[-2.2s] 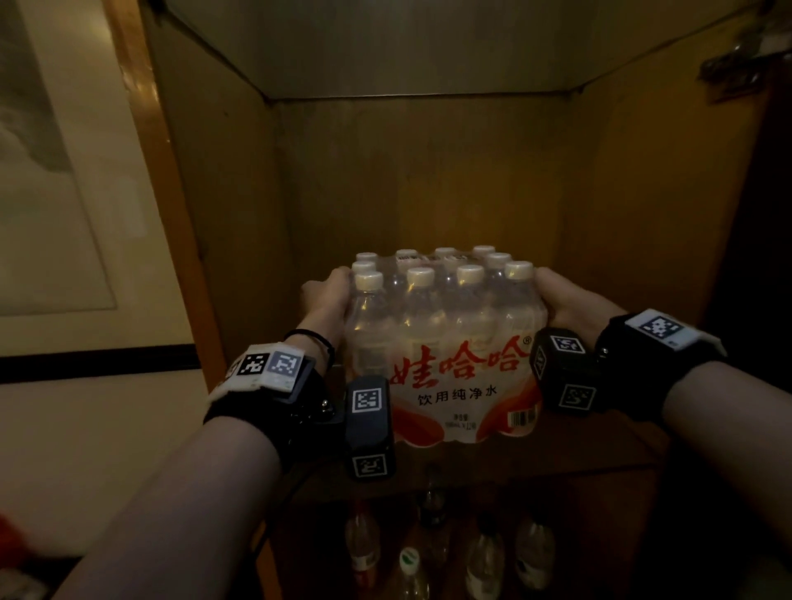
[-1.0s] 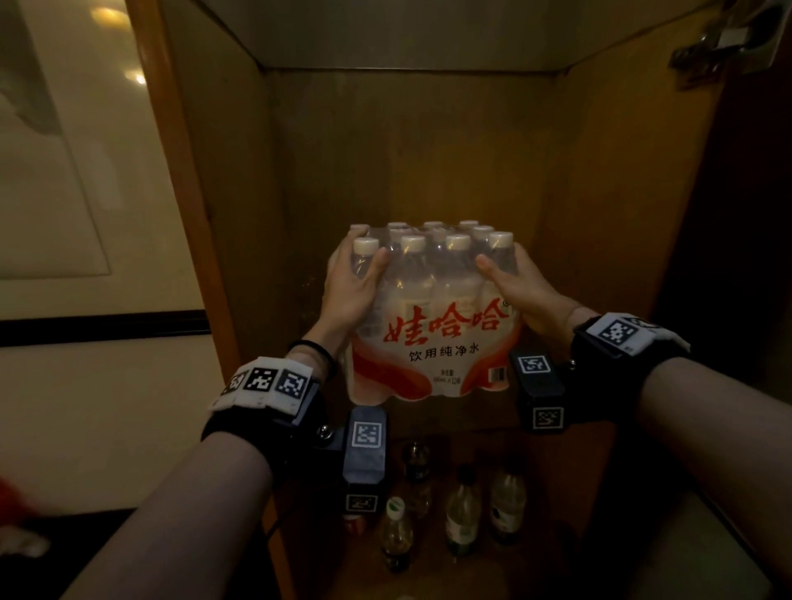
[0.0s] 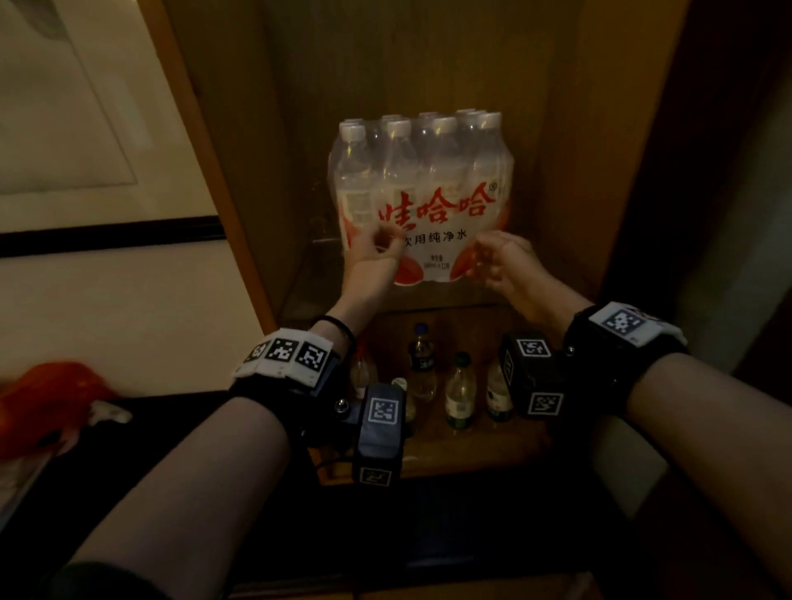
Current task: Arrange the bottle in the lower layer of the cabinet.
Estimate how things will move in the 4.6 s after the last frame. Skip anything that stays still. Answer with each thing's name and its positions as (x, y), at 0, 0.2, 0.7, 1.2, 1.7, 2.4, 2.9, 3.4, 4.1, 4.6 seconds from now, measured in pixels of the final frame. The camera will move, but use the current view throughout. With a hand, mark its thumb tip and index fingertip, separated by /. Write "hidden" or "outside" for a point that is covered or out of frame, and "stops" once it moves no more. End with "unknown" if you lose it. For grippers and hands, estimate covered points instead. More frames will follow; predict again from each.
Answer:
red-capped bottle: (363, 374) (363, 374) (363, 374) (363, 374) (355, 363) (346, 369) (336, 365) stops
white-capped clear bottle: (403, 398) (403, 398) (403, 398) (400, 404) (354, 418) (351, 419) hidden hidden hidden hidden
green-capped bottle with green and white label: (460, 392) (460, 392) (460, 392) (460, 392) hidden hidden hidden (458, 392) (387, 407) (368, 407)
left hand: (402, 237)/(402, 238) (424, 303)/(432, 302) (403, 378)/(405, 371) (407, 394)/(395, 379) (371, 398)/(359, 396) (356, 402)/(354, 398) (354, 407)/(352, 398) (367, 395)/(370, 391) (376, 389)/(377, 366) (371, 385)/(371, 365)
right hand: (477, 239)/(465, 242) (438, 302)/(435, 313) (457, 372)/(450, 375) (419, 361)/(415, 366) (366, 353)/(366, 349) (342, 355)/(348, 344) (346, 358)/(350, 345) (450, 355)/(447, 349) (375, 384)/(379, 374) (383, 388)/(383, 381)

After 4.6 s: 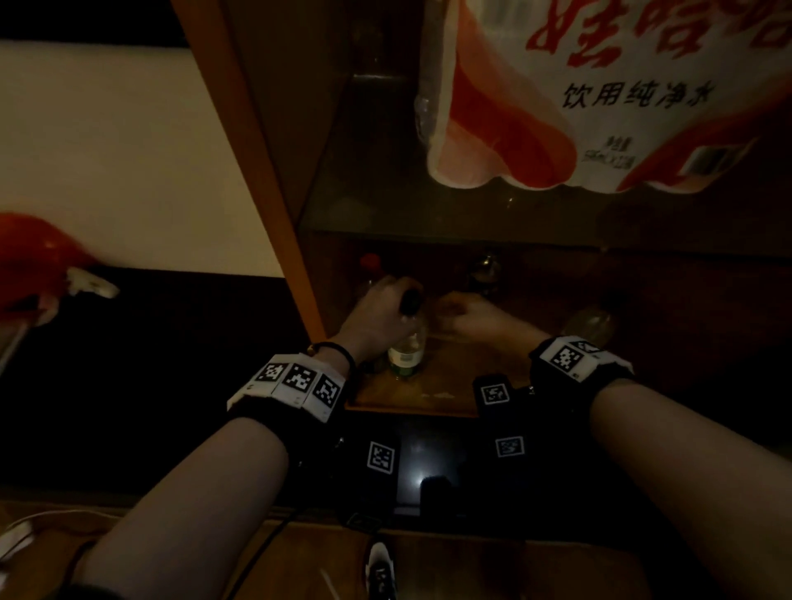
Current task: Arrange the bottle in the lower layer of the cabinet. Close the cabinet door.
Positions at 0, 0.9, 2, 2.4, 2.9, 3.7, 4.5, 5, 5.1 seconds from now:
green-capped bottle with green and white label: (590, 328) (590, 328) (590, 328) (586, 342) (550, 338) (446, 344) (444, 336) stops
blue-capped bottle with dark label: (484, 275) (467, 281) (426, 283) (411, 284) stops
left hand: (420, 319)/(421, 288) (416, 316)/(419, 294) (418, 317)/(425, 301) (417, 317)/(422, 307) (422, 317)/(421, 298) (423, 313)/(425, 295) (502, 419)/(515, 417) outside/(738, 591) outside
right hand: (434, 323)/(432, 310) (460, 270)/(465, 252) (497, 286)/(490, 272) (583, 320)/(599, 291) (548, 315)/(556, 297) (437, 321)/(452, 302) (519, 437)/(520, 405) outside/(612, 583) outside

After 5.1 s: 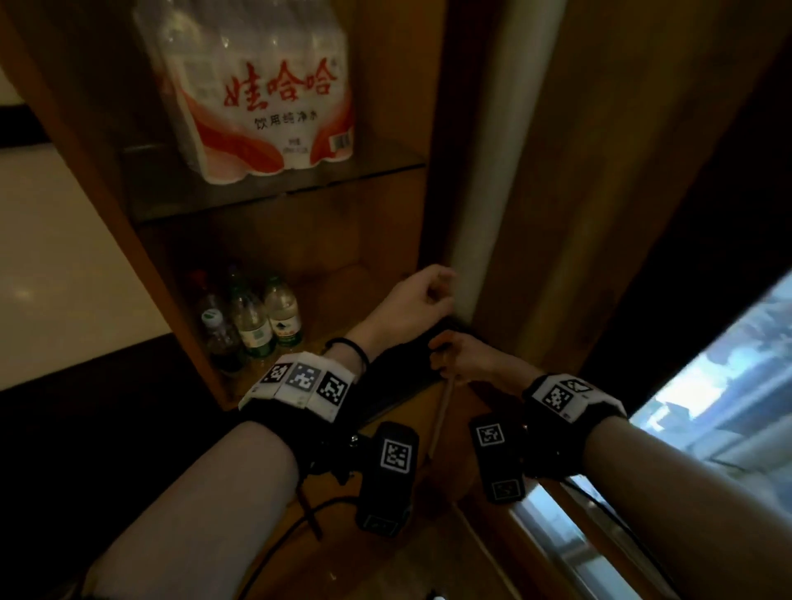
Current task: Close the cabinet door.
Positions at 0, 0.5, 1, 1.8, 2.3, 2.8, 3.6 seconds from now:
wood-framed glass cabinet door: (575, 161) (575, 161) (565, 144) (486, 144) (373, 131) (347, 114) (322, 77)
left hand: (453, 299)/(458, 276) (709, 282)/(651, 209) outside/(678, 211) (641, 349)/(575, 253) (342, 310)/(314, 255) (186, 245)/(159, 213) (98, 133)/outside
right hand: (428, 370)/(424, 356) (608, 405)/(594, 412) (710, 338)/(688, 338) (571, 359)/(518, 329) (340, 332)/(354, 324) (222, 241)/(248, 203) (172, 171)/(195, 164)

